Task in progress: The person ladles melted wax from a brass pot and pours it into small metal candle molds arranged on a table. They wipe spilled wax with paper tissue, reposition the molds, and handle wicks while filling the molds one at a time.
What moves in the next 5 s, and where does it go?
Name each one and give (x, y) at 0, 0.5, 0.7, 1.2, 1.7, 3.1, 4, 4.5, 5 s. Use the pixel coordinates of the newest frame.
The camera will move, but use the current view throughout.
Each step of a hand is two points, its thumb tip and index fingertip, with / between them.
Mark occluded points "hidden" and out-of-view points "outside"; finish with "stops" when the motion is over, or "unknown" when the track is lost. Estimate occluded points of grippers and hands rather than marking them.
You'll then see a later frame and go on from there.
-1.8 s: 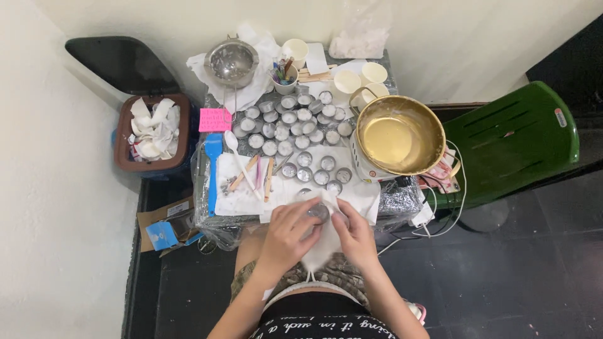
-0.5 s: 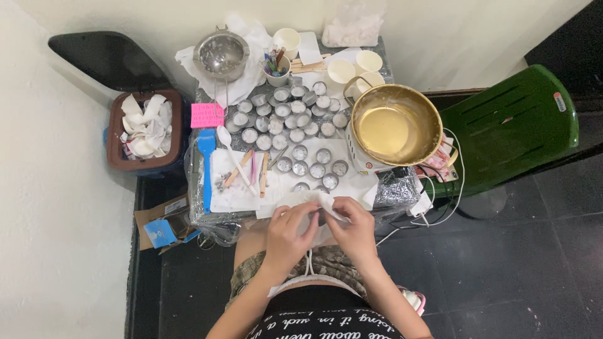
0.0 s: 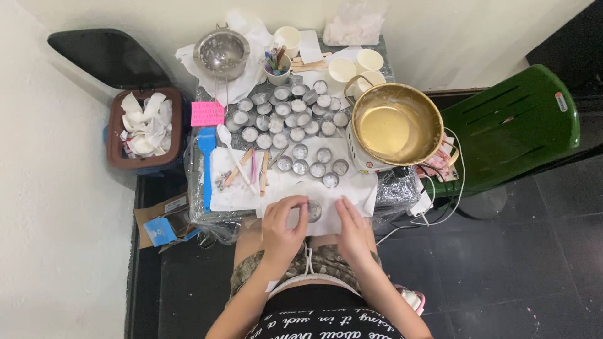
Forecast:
white paper tissue: (325, 215) (311, 203) (295, 194) (301, 190) (304, 204) (339, 221) (343, 195) (324, 218) (323, 208)
small metal candle mold: (313, 212) (310, 214) (308, 215) (305, 216) (302, 218) (280, 192) stops
small metal candle mold: (301, 189) (301, 189) (301, 189) (301, 189) (301, 189) (301, 189) (313, 197) (319, 206) (311, 202)
left hand: (304, 207)/(303, 199) (307, 209)/(305, 202) (306, 209)/(304, 202) (305, 212)/(303, 206) (305, 218)/(300, 211) (279, 194)/(268, 184) (319, 212)/(310, 184) (325, 220)/(317, 193) (315, 212)/(308, 191)
right hand: (340, 205)/(339, 198) (325, 216)/(324, 207) (322, 215)/(319, 203) (320, 218)/(317, 210) (314, 225)/(316, 212) (353, 206)/(358, 191) (372, 194)/(352, 180) (333, 205)/(328, 197) (328, 226)/(331, 200)

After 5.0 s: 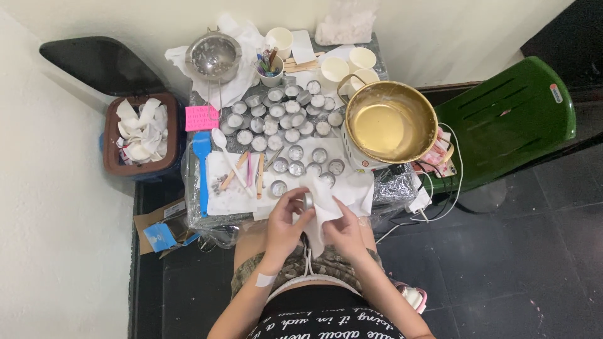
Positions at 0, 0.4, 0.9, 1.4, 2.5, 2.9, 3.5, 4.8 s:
white paper tissue: (320, 207) (313, 223) (325, 223) (338, 219) (350, 205) (329, 199) (329, 213) (331, 215)
small metal candle mold: (308, 202) (303, 210) (311, 212) (301, 204) (295, 193) stops
small metal candle mold: (296, 169) (296, 169) (296, 169) (296, 169) (310, 179) (313, 195) (317, 200) (316, 201)
left hand: (312, 211)/(304, 190) (316, 225)/(309, 202) (315, 224)/(311, 199) (307, 217)/(303, 193) (306, 191)/(303, 186) (316, 212)/(313, 204) (319, 215)/(316, 212) (319, 213)/(315, 210)
right hand: (326, 224)/(328, 199) (318, 228)/(318, 210) (328, 229)/(324, 196) (335, 217)/(337, 204) (358, 201)/(349, 191) (326, 203)/(321, 191) (329, 205)/(327, 203) (329, 205)/(327, 195)

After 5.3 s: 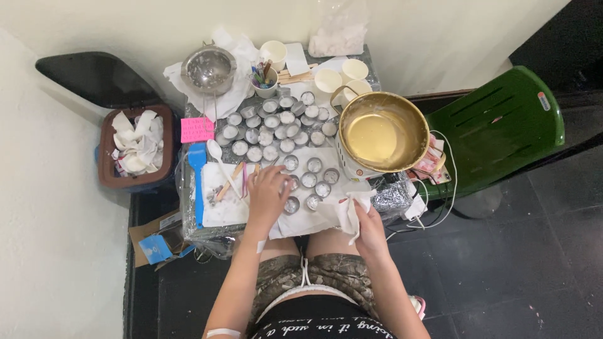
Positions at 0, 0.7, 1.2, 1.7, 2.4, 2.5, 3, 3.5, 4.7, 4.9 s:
white paper tissue: (352, 213) (336, 218) (339, 215) (336, 222) (340, 220) (333, 220) (328, 222) (360, 224) (340, 222) (339, 203)
small metal candle mold: (293, 188) (317, 206) (317, 210) (317, 211) (322, 217) (319, 216) (295, 204) (276, 178) stops
small metal candle mold: (290, 163) (290, 163) (290, 163) (290, 163) (290, 163) (290, 163) (290, 163) (290, 163) (305, 186) (307, 197)
left hand: (295, 187)/(289, 182) (303, 210)/(307, 204) (316, 225)/(314, 220) (322, 225)/(320, 220) (321, 232)/(318, 229) (320, 233)/(319, 227) (305, 215)/(302, 214) (283, 183)/(276, 179) (302, 201)/(300, 194) (305, 209)/(305, 203)
right hand: (356, 203)/(348, 196) (349, 205)/(335, 199) (334, 220)/(334, 205) (325, 224)/(327, 202) (337, 225)/(332, 213) (334, 227)/(327, 214) (326, 224)/(321, 207) (361, 221)/(354, 212) (362, 201)/(342, 196) (350, 204)/(337, 186)

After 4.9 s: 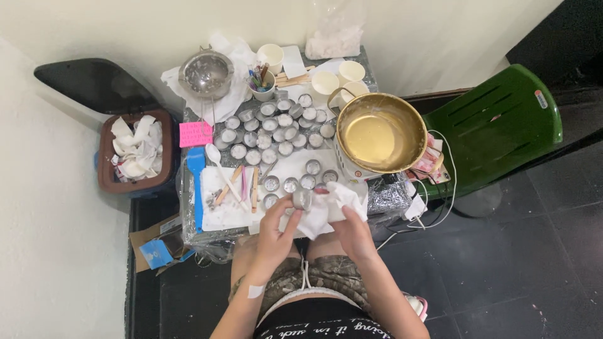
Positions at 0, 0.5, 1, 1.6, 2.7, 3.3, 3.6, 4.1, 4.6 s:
white paper tissue: (334, 205) (334, 209) (339, 203) (336, 213) (323, 212) (358, 195) (369, 193) (355, 196) (330, 204)
small metal candle mold: (301, 200) (309, 204) (314, 209) (309, 212) (305, 206) (282, 167) (286, 164) stops
small metal candle mold: (308, 182) (308, 182) (308, 182) (308, 182) (308, 182) (308, 182) (308, 182) (300, 170) (308, 206)
left hand: (300, 212)/(300, 206) (307, 221)/(307, 212) (316, 227)/(314, 223) (313, 225)/(310, 216) (307, 222)/(303, 216) (288, 175)/(277, 155) (298, 175)/(295, 163) (306, 182)/(303, 180) (312, 224)/(311, 213)
right hand: (345, 206)/(332, 188) (319, 218)/(324, 204) (327, 205)/(320, 199) (326, 216)/(326, 202) (320, 219)/(318, 205) (354, 198)/(356, 186) (364, 195)/(367, 184) (368, 192)/(356, 188) (324, 205)/(322, 192)

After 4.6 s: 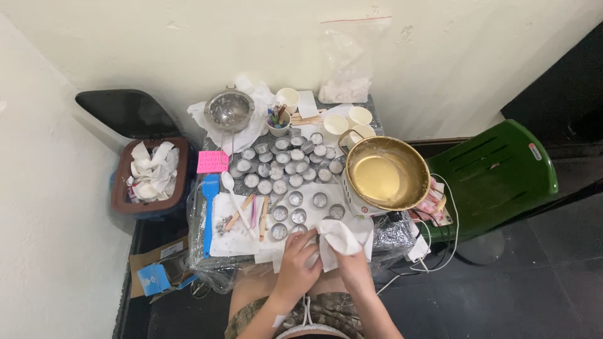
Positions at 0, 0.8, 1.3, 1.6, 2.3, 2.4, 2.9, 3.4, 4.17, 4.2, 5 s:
white paper tissue: (336, 240) (337, 248) (376, 240) (374, 237) (373, 231) (366, 228) (345, 237) (364, 225) (429, 160) (431, 160) (388, 196)
small metal candle mold: (317, 240) (321, 244) (309, 211) (316, 208) stops
small metal candle mold: (319, 200) (319, 200) (319, 200) (319, 200) (333, 204) (331, 210) (325, 232) (347, 227) hidden hidden (370, 206)
left hand: (320, 259)/(319, 247) (321, 247)/(319, 246) (313, 221)/(312, 217) (322, 220)/(320, 214) (326, 212)/(325, 209) (323, 219)/(322, 215) (328, 247)/(326, 239) (348, 233)/(348, 226) (381, 174)/(385, 170) (381, 175)/(387, 168) (378, 221)/(374, 205)
right hand: (331, 241)/(329, 228) (332, 254)/(332, 242) (374, 235)/(371, 227) (370, 236)/(365, 228) (369, 235)/(361, 227) (362, 232)/(355, 224) (331, 237)/(326, 223) (355, 223)/(338, 214) (423, 165)/(426, 153) (424, 165)/(426, 153) (381, 200)/(356, 188)

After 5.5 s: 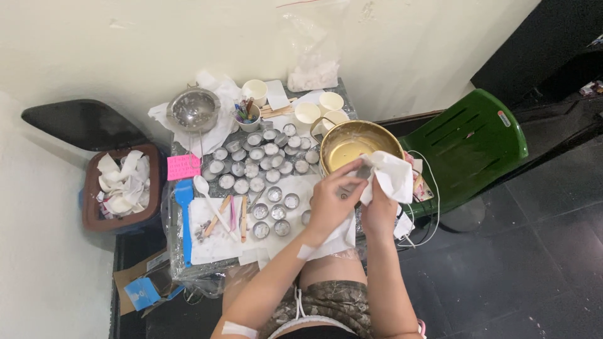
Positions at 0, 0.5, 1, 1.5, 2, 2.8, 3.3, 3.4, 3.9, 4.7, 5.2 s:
white paper tissue: (389, 175) (388, 160) (385, 165) (352, 192) (372, 201) (371, 195) (342, 217) (340, 228) (356, 230) (333, 230) (314, 236)
small metal candle mold: (363, 172) (365, 167) (367, 161) (325, 195) (347, 199) (345, 192) (317, 220) (307, 220) (291, 183) stops
small metal candle mold: (307, 218) (307, 218) (307, 218) (307, 218) (307, 218) (307, 218) (307, 218) (307, 218) (307, 218) (310, 224) (302, 238)
left hand: (364, 185)/(365, 180) (364, 175)/(364, 165) (364, 175)/(365, 162) (327, 212)/(324, 205) (348, 215)/(342, 210) (349, 211)/(349, 203) (324, 237)/(322, 232) (314, 235)/(313, 231) (298, 194)/(294, 182) (311, 235)/(310, 230) (306, 237)/(307, 230)
right hand: (378, 176)/(380, 161) (386, 160)/(391, 144) (373, 162)/(377, 148) (340, 196)/(329, 186) (360, 200)/(352, 189) (361, 200)/(359, 187) (335, 224)/(333, 211) (332, 230)/(332, 217) (355, 229)/(355, 217) (326, 241)/(323, 226) (311, 247)/(304, 227)

